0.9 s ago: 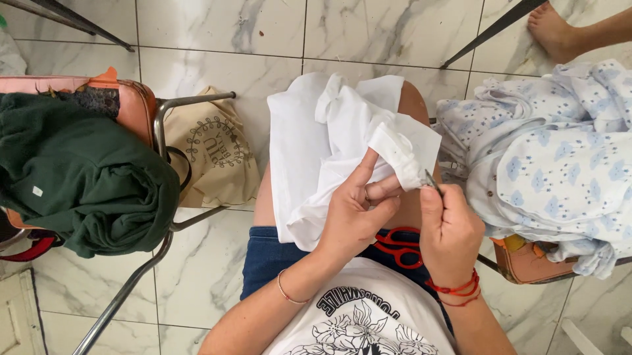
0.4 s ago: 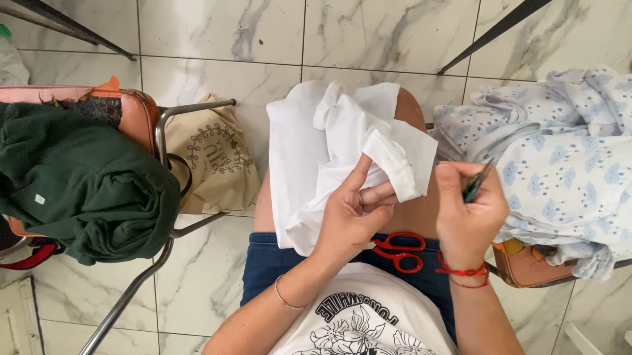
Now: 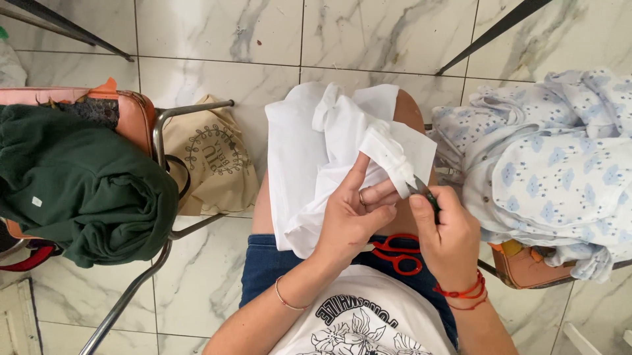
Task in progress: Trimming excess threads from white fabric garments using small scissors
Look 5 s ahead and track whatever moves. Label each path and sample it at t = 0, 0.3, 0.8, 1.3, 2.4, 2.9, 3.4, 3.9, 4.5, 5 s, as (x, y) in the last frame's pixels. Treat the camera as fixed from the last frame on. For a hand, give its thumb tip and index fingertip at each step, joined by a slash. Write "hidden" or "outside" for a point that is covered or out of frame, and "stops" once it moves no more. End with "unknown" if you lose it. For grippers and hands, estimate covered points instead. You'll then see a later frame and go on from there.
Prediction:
white fabric garment: (341, 163) (340, 163) (340, 164) (342, 161) (341, 164) (336, 166) (343, 162) (326, 157) (334, 162) (332, 156)
small dark thread snips: (425, 193) (423, 189) (448, 194) hidden (456, 172) hidden hidden hidden hidden hidden
red-handled scissors: (386, 252) (386, 252) (386, 252) (386, 252) (386, 252) (386, 252) (386, 252) (386, 252) (371, 253) (421, 261)
left hand: (393, 209)/(370, 146) (394, 211)/(371, 146) (394, 212)/(374, 147) (358, 174)/(368, 157) (367, 220)/(355, 227) (321, 227)/(295, 146) (342, 185)/(349, 187) (354, 220)/(353, 224) (361, 175)/(335, 124) (360, 162)/(362, 149)
right hand: (418, 194)/(421, 200) (415, 191)/(420, 200) (413, 184)/(430, 173) (461, 168)/(438, 184) (417, 168)/(446, 192) unknown

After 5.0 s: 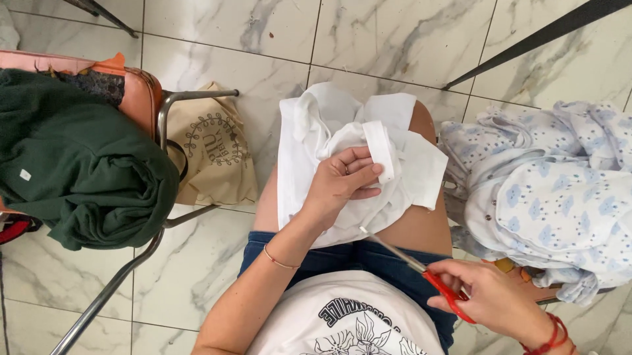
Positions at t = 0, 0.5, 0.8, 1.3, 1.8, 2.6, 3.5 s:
red-handled scissors: (425, 271) (425, 207) (424, 206) (426, 207) (426, 206) (426, 206) (426, 199)
left hand: (381, 167)/(381, 154) (390, 174)/(383, 142) (393, 175)/(381, 132) (395, 176)/(377, 125) (400, 182)/(381, 129) (401, 184)/(383, 131) (404, 192)/(389, 138)
right hand: (431, 300)/(427, 274) (397, 238)/(439, 216) (398, 236)/(441, 217) (397, 238)/(441, 222) (398, 232)/(438, 215) (401, 230)/(431, 221) (404, 224)/(429, 221)

